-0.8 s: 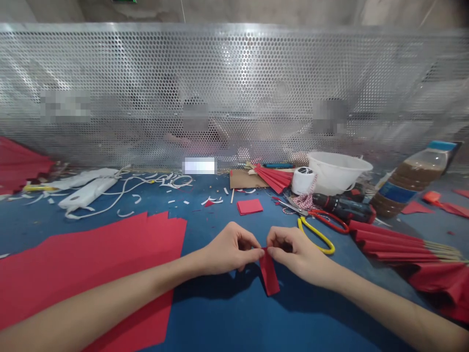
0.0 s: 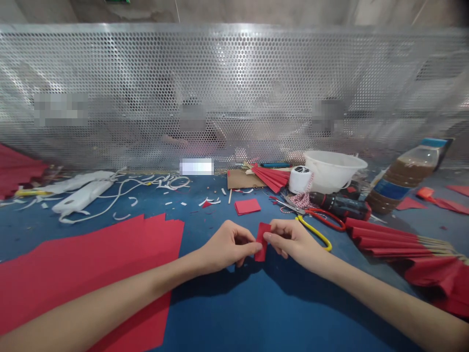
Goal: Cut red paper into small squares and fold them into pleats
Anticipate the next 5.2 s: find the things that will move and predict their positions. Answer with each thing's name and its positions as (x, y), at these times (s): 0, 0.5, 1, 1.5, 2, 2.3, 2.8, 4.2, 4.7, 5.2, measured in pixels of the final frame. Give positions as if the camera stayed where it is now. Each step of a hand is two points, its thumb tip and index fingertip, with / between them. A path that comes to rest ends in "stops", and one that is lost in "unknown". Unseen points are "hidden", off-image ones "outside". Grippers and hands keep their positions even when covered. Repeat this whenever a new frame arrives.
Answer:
small folded red paper strip: (262, 242) (263, 238) (259, 226) (261, 235) (257, 248) stops
left hand: (262, 247)/(257, 258) (265, 250)/(257, 264) (252, 220)/(246, 238) (262, 240)/(255, 256) (262, 239)/(257, 255) (266, 241)/(261, 254) (265, 241)/(262, 255) (264, 245)/(264, 258) (265, 243)/(264, 258) (265, 240)/(263, 254)
right hand: (262, 234)/(270, 246) (264, 229)/(270, 243) (264, 227)/(276, 241) (265, 229)/(268, 238) (262, 236)/(266, 248) (263, 237)/(267, 249) (263, 238)/(266, 250) (264, 235)/(264, 245) (262, 238)/(264, 248) (262, 238)/(261, 243)

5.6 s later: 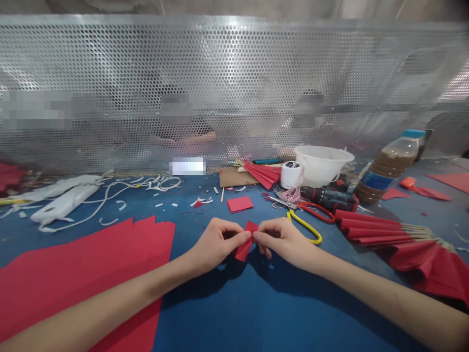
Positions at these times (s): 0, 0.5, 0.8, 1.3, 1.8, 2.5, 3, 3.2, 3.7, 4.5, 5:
small folded red paper strip: (246, 242) (249, 247) (247, 244) (250, 269) (251, 264) (239, 231) (250, 244) (244, 231) (252, 234) (249, 245) (250, 237)
left hand: (252, 233)/(244, 251) (252, 238)/(238, 256) (252, 237)/(238, 254) (255, 244)/(250, 256) (254, 236)/(250, 249) (236, 211)/(230, 224) (248, 223)/(245, 236) (241, 214)/(238, 229) (253, 231)/(249, 238) (252, 237)/(254, 252) (253, 229)/(255, 244)
right hand: (253, 237)/(261, 252) (254, 233)/(257, 247) (252, 237)/(260, 250) (254, 256)/(263, 266) (251, 251)/(260, 264) (246, 245)/(259, 254) (246, 242)/(257, 258) (247, 233)/(254, 248) (254, 230)/(259, 241) (259, 244)/(252, 246) (258, 241)/(251, 234)

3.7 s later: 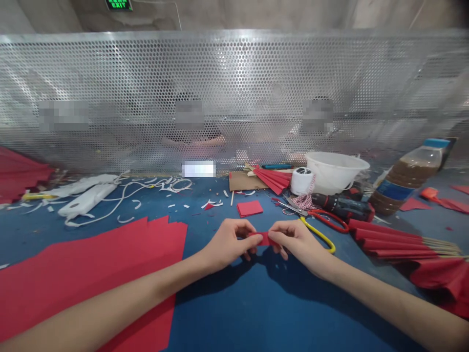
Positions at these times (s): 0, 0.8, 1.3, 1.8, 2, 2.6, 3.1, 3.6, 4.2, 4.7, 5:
small folded red paper strip: (264, 239) (260, 249) (262, 241) (262, 242) (264, 243) (268, 253) (265, 259) (264, 253) (266, 244) (264, 239) (265, 239)
left hand: (264, 235)/(260, 243) (264, 241)/(266, 257) (265, 233)/(266, 249) (264, 234)/(267, 245) (266, 240)/(268, 247) (267, 250)/(269, 257) (262, 259)/(264, 263) (262, 252)/(264, 255) (266, 241)/(266, 246) stops
right hand: (266, 235)/(270, 246) (271, 249)/(264, 251) (269, 246)/(263, 239) (263, 234)/(269, 246) (262, 235)/(268, 247) (266, 241)/(272, 252) (267, 250)/(270, 260) (267, 244)/(270, 253) (264, 235)/(269, 246) stops

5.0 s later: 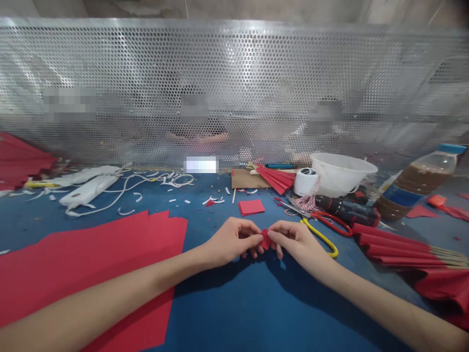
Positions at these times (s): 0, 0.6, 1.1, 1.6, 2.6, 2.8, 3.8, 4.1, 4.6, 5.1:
small folded red paper strip: (266, 239) (265, 238) (266, 238) (266, 240) (271, 255) (270, 251) (265, 241) (266, 242) (263, 237) (263, 238)
left hand: (266, 238)/(266, 243) (266, 238)/(266, 242) (266, 238)/(265, 243) (265, 240)/(266, 249) (269, 252)/(269, 262) (271, 251)/(270, 260) (265, 236)/(262, 247) (264, 237)/(261, 247) (266, 240)/(261, 243) (262, 235)/(261, 243)
right hand: (266, 233)/(268, 243) (268, 231)/(272, 244) (267, 232)/(271, 245) (266, 233)/(273, 245) (274, 245)/(277, 251) (276, 246)/(279, 251) (268, 233)/(272, 244) (268, 234)/(271, 246) (266, 236)/(269, 243) (265, 237)/(266, 242)

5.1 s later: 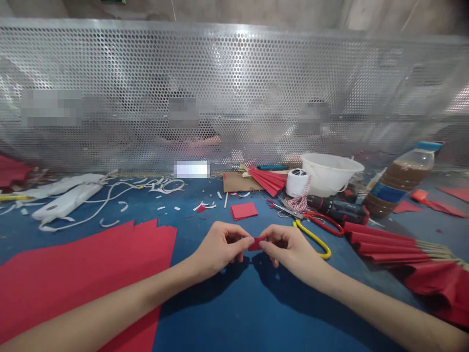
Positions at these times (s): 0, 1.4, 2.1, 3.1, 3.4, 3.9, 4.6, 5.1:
small folded red paper strip: (256, 244) (254, 235) (258, 240) (257, 247) (255, 254) stops
left hand: (255, 241)/(254, 249) (250, 230)/(248, 236) (254, 236)/(250, 244) (258, 254)/(251, 258) (263, 262)/(252, 266) (251, 254)/(241, 259) (251, 257)/(259, 249) (248, 251)/(256, 252)
right hand: (258, 243)/(260, 248) (261, 232)/(263, 244) (259, 232)/(271, 249) (252, 275)/(252, 249) (254, 272)/(261, 271) (257, 250)/(253, 249) (263, 249)/(263, 256) (262, 249)/(259, 254)

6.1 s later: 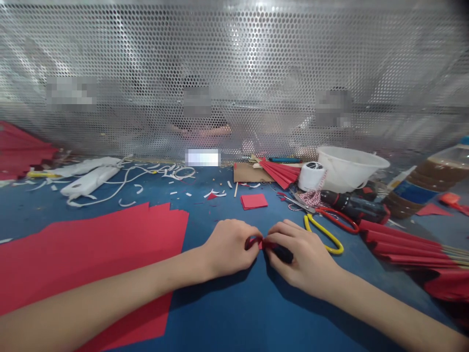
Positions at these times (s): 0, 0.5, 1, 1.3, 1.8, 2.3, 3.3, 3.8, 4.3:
left hand: (256, 243)/(264, 242) (255, 244)/(263, 244) (255, 239)/(262, 233) (255, 241)/(264, 241) (254, 244)/(262, 240) (254, 240)/(258, 237) (254, 245)/(258, 248) stops

